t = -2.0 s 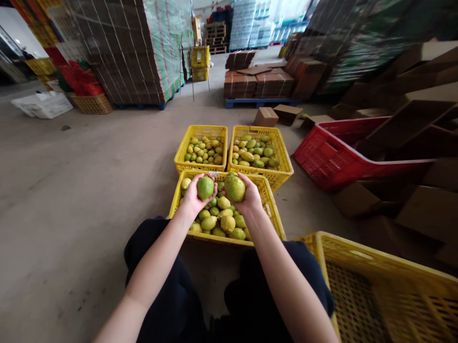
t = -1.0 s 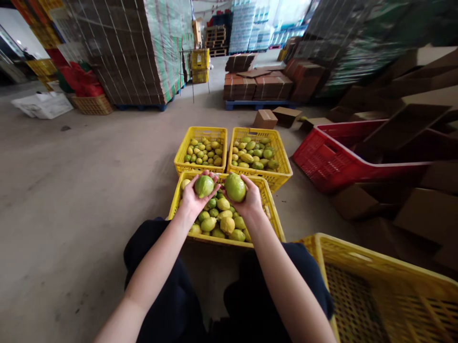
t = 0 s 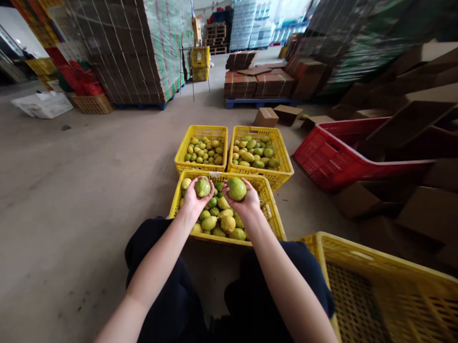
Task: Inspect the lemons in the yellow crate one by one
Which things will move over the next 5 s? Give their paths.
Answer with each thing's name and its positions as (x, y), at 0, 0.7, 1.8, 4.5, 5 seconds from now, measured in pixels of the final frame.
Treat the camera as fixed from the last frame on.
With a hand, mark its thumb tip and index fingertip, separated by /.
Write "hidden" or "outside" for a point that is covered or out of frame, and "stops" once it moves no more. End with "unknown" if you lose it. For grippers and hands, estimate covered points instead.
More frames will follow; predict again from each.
large green lemon: (237, 189) (229, 188) (230, 183) (233, 215) hidden
left hand: (198, 178)/(199, 178) (208, 175)/(201, 170) (203, 166)/(213, 170) (199, 225)/(197, 223) (183, 204)/(182, 201)
right hand: (240, 179)/(233, 176) (234, 177)/(237, 179) (233, 172)/(231, 172) (233, 205)/(229, 204) unknown

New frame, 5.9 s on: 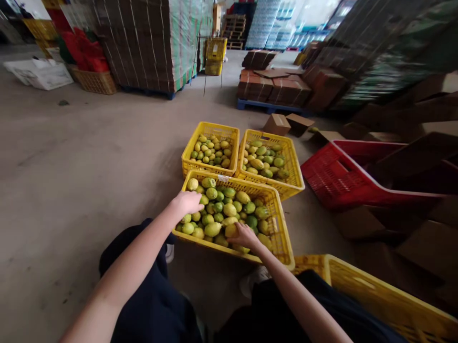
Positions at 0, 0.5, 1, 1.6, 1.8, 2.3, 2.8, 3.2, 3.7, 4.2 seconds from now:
large bumpy yellow lemon: (231, 231) (238, 206) (222, 188) (171, 171) (172, 170) (227, 183) (288, 189) (282, 191) (290, 197) (305, 204)
small yellow-green lemon: hidden hidden hidden (186, 226) (187, 226) (254, 191) (276, 193) (278, 197) (286, 200) (291, 202)
left hand: (203, 206)/(199, 203) (225, 219)/(225, 189) (230, 178)/(230, 176) (167, 154)/(185, 157) (168, 155)/(185, 157) (212, 164)/(228, 170) (249, 168)/(270, 176) (245, 168)/(265, 176) (247, 175)/(268, 181) (251, 181)/(275, 185)
right hand: (230, 240)/(232, 228) (238, 200)/(231, 204) (237, 191)/(212, 205) (180, 223)/(190, 227) (183, 222)/(192, 226) (261, 181)/(252, 181) (296, 179)/(267, 184) (301, 184)/(269, 185) (309, 186)/(277, 191) (311, 188)/(280, 194)

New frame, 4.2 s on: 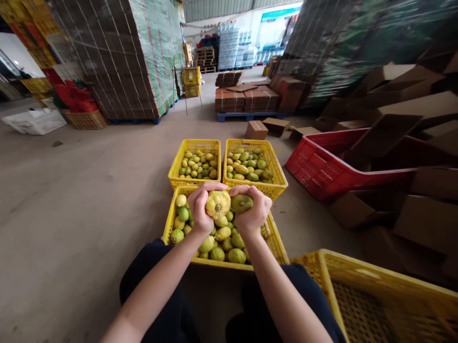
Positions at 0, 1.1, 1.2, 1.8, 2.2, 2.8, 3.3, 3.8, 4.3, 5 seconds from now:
large bumpy yellow lemon: (218, 204) (214, 200) (211, 194) (209, 196) (208, 197) (226, 191) (226, 196) (225, 195) (241, 195) (238, 194)
small yellow-green lemon: (242, 203) (239, 201) (236, 198) hidden hidden (204, 191) (205, 196) (205, 196) (204, 193) (203, 185)
left hand: (203, 191)/(224, 191) (200, 185)/(218, 186) (199, 179)/(214, 181) unknown
right hand: (254, 188)/(232, 197) (250, 195)/(230, 193) (248, 188)/(231, 188) (218, 181)/(215, 175) (195, 203)/(201, 186) (228, 181)/(225, 178) (236, 182)/(224, 183) (236, 182)/(226, 183) (250, 177)/(240, 179) (244, 185)/(237, 185)

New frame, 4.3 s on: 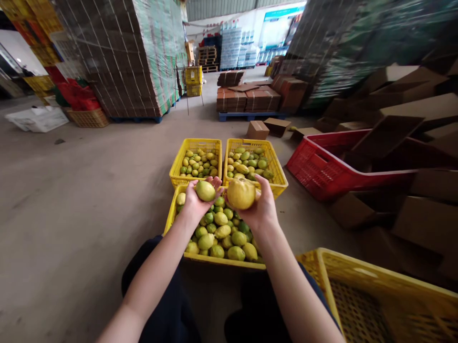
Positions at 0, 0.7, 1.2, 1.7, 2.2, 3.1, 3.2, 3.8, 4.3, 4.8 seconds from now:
large bumpy yellow lemon: (241, 193) (238, 192) (244, 192) (241, 193) (241, 183) (242, 181) (243, 179) (241, 184) (240, 188) (231, 188)
small yellow-green lemon: (205, 191) (205, 184) (207, 186) (212, 186) (218, 178) (219, 178) (220, 177) (219, 178) (218, 181) (210, 187)
left hand: (200, 180)/(208, 175) (200, 179)/(213, 178) (203, 182)/(217, 181) (208, 184)/(223, 185) (223, 179)/(216, 172) (224, 185)/(215, 172) (225, 184)/(215, 171) (214, 174)/(212, 175) (222, 180)/(221, 178) (213, 179)/(210, 179)
right hand: (250, 176)/(241, 178) (245, 183)/(238, 183) (252, 185)/(236, 184) (250, 186)/(234, 185) (235, 186)/(245, 174) (232, 192)/(250, 172) (233, 188)/(252, 174) (244, 177)/(242, 174) (238, 179)/(243, 182) (233, 181)/(231, 180)

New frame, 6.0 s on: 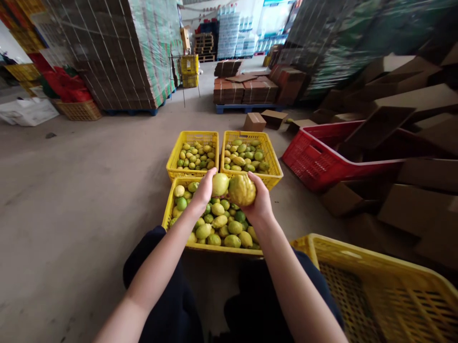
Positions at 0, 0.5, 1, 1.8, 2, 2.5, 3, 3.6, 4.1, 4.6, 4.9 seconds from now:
large bumpy yellow lemon: (242, 190) (242, 193) (263, 195) (252, 200) (247, 199) (238, 191) (231, 180) stops
small yellow-green lemon: (219, 185) (224, 184) (212, 194) (208, 194) (207, 194) (209, 185) (207, 181) (208, 176) stops
left hand: (215, 166)/(222, 171) (231, 174)/(227, 179) (214, 179)/(220, 186) (203, 185)/(216, 188) (202, 187)/(214, 189) (206, 180)/(204, 178) (214, 188)/(204, 173) (203, 178)/(199, 171) (203, 177)/(200, 171) (203, 176)/(203, 173) (201, 177)/(203, 174)
right hand: (246, 172)/(241, 176) (247, 182)/(240, 182) (264, 188)/(256, 187) (253, 194)/(244, 191) (247, 196)/(238, 192) (238, 183)/(239, 182) (221, 185)/(237, 170) (233, 181)/(239, 170) (238, 174)/(237, 170) (230, 176)/(228, 175) (234, 175)/(232, 175)

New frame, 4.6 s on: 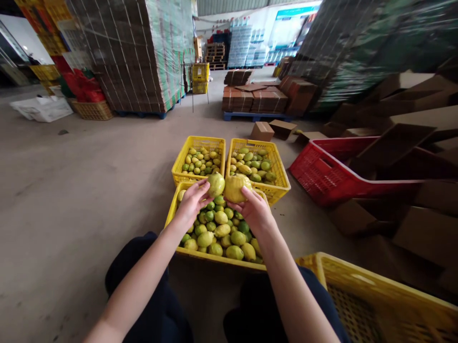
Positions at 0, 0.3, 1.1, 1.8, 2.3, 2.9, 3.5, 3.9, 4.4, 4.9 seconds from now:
large bumpy yellow lemon: (237, 188) (238, 188) (228, 191) (235, 190) (232, 190) (234, 196) (235, 199) (240, 196) stops
small yellow-green lemon: (215, 185) (216, 185) (206, 185) (213, 186) (210, 185) (214, 188) (217, 190) (218, 195) (219, 196) (214, 197)
left hand: (210, 184)/(210, 181) (208, 185)/(210, 182) (215, 187)/(205, 181) (210, 183)/(207, 183) (203, 180)/(205, 180) (213, 184)/(213, 187) (216, 186)/(216, 183) (221, 201)/(217, 184) (222, 203)/(218, 186) (214, 184)/(218, 187)
right hand: (239, 187)/(236, 185) (242, 186)/(240, 185) (238, 189)/(237, 188) (243, 184)/(234, 183) (242, 184)/(235, 184) (237, 186)/(230, 189) (228, 194)/(228, 189) (229, 202)/(237, 184) (229, 203)/(239, 185) (229, 195)/(233, 185)

